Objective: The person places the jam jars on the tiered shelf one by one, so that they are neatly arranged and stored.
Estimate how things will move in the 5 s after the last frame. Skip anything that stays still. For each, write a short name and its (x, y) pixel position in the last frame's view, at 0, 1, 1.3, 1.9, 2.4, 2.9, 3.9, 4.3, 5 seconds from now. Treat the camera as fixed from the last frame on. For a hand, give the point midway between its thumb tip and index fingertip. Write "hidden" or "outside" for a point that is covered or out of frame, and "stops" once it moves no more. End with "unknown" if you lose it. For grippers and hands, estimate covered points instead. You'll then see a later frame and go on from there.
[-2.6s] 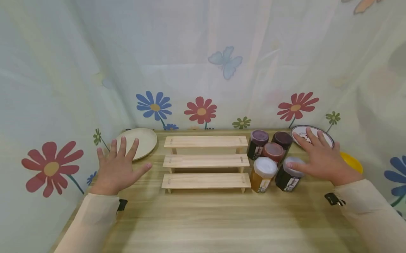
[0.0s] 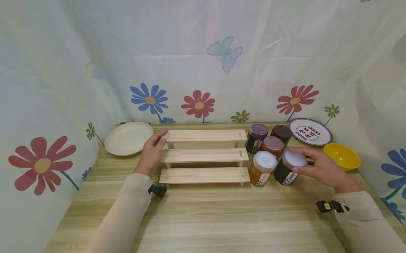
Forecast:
dark jam jar with white lid: (289, 168) (289, 169) (293, 163) (299, 145) (274, 136) (252, 130) (236, 128) (236, 128) (232, 125)
right hand: (284, 158) (283, 159) (289, 154) (294, 134) (268, 123) (244, 117) (229, 117) (229, 117) (225, 114)

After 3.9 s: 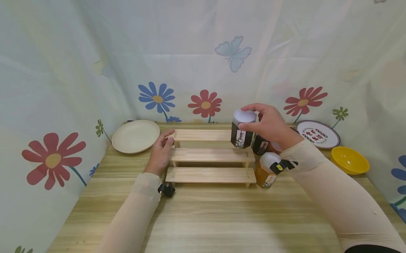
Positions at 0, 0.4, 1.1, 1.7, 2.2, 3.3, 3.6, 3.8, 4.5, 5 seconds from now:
dark jam jar with white lid: (243, 129) (243, 129) (239, 126) (233, 125) (230, 124) (221, 123) (219, 123) (218, 123) (214, 122) (211, 121)
right hand: (236, 118) (236, 118) (232, 115) (227, 113) (224, 113) (214, 112) (213, 112) (211, 111) (207, 111) (204, 111)

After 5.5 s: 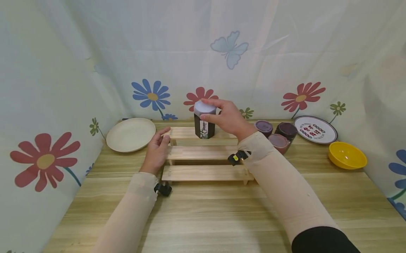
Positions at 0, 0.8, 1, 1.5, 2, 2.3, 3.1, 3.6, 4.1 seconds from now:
dark jam jar with white lid: (205, 119) (201, 121) (200, 121) (194, 121) (189, 121) (186, 121) (182, 121) stops
right hand: (197, 109) (194, 110) (192, 110) (187, 110) (181, 110) (178, 110) (173, 110) (173, 109) (187, 112)

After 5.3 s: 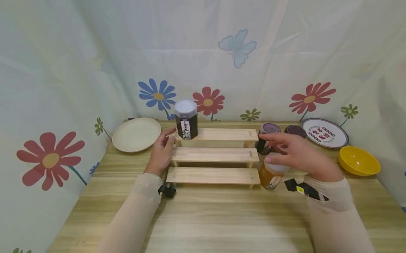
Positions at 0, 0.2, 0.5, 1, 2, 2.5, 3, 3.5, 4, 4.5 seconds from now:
orange jam jar with white lid: (272, 173) (272, 173) (272, 173) (272, 173) (279, 171) (281, 171) (281, 171) (280, 171) (281, 172) (288, 159)
right hand: (257, 148) (262, 152) (265, 155) (270, 158) (269, 161) (267, 162) (266, 163) (267, 163) (267, 162) (273, 144)

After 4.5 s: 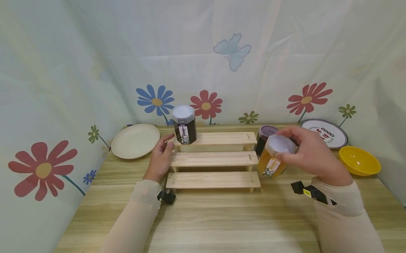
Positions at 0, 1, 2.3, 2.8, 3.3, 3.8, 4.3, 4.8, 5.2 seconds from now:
orange jam jar with white lid: (275, 157) (260, 139) (258, 136) (258, 136) (257, 135) (258, 134) (257, 133) (255, 131) (253, 129)
right hand: (270, 145) (259, 133) (257, 130) (257, 129) (258, 128) (258, 127) (257, 125) (254, 121) (252, 118)

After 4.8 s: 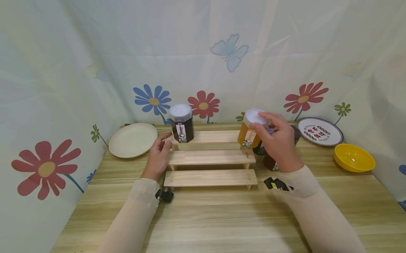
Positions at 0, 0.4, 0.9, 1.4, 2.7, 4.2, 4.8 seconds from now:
orange jam jar with white lid: (252, 129) (250, 127) (247, 125) (247, 125) (242, 124) (238, 122) (238, 122)
right hand: (251, 119) (249, 116) (245, 114) (244, 113) (241, 112) (237, 110) (237, 109)

